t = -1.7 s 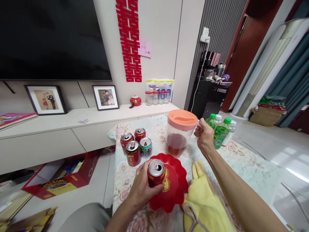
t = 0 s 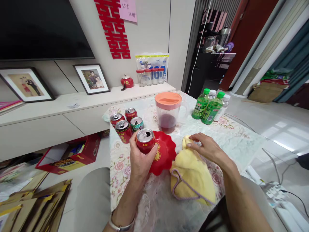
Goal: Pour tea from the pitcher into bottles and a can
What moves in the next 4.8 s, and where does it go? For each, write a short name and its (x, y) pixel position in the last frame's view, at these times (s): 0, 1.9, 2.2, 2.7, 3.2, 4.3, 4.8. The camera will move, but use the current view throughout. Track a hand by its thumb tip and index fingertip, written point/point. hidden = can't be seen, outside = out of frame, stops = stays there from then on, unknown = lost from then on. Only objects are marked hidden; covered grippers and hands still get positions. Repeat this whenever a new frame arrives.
red drink can: (146, 142) (151, 145) (151, 145) (153, 145) (157, 148) (169, 155) (167, 155)
yellow cloth with purple trim: (192, 174) (202, 152) (194, 174) (193, 174) (189, 154) (183, 134) (183, 143)
left hand: (155, 143)/(139, 131) (160, 148)/(145, 134) (160, 148)/(145, 134) (162, 150)/(152, 138) (166, 153)/(155, 138) (174, 160)/(166, 143) (172, 162)/(165, 143)
right hand: (188, 144)/(188, 141) (199, 136)/(195, 130) (185, 164)/(178, 154) (179, 156)/(176, 148) (195, 141)/(188, 133) (181, 147)/(175, 143) (179, 151)/(174, 143)

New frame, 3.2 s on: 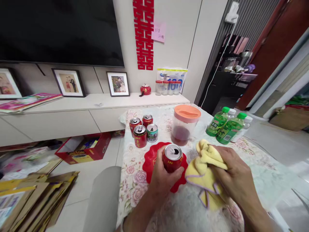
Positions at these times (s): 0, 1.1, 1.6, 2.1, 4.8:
red drink can: (172, 159) (183, 169) (182, 169) (185, 171) hidden
yellow cloth with purple trim: (205, 173) (201, 150) (203, 159) (198, 162) (190, 180)
left hand: (181, 166)/(171, 148) (187, 175)/(182, 156) (186, 178)/(182, 155) (198, 188)/(183, 156) unknown
right hand: (213, 160)/(206, 150) (199, 163)/(193, 158) (198, 167)/(194, 157) (197, 155)/(193, 148) (189, 154)/(179, 152)

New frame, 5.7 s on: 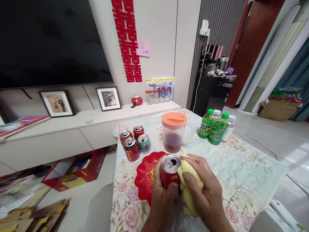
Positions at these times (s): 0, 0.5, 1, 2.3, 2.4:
yellow cloth with purple trim: (189, 181) (192, 181) (186, 175) (190, 181) (189, 181)
left hand: (175, 178)/(164, 158) (178, 182)/(166, 160) (173, 175)/(163, 159) (169, 181)/(162, 160) (169, 180)/(162, 160)
right hand: (186, 172)/(181, 161) (187, 164)/(181, 158) (183, 179)/(177, 167) (187, 166)/(180, 159) (186, 165)/(179, 160)

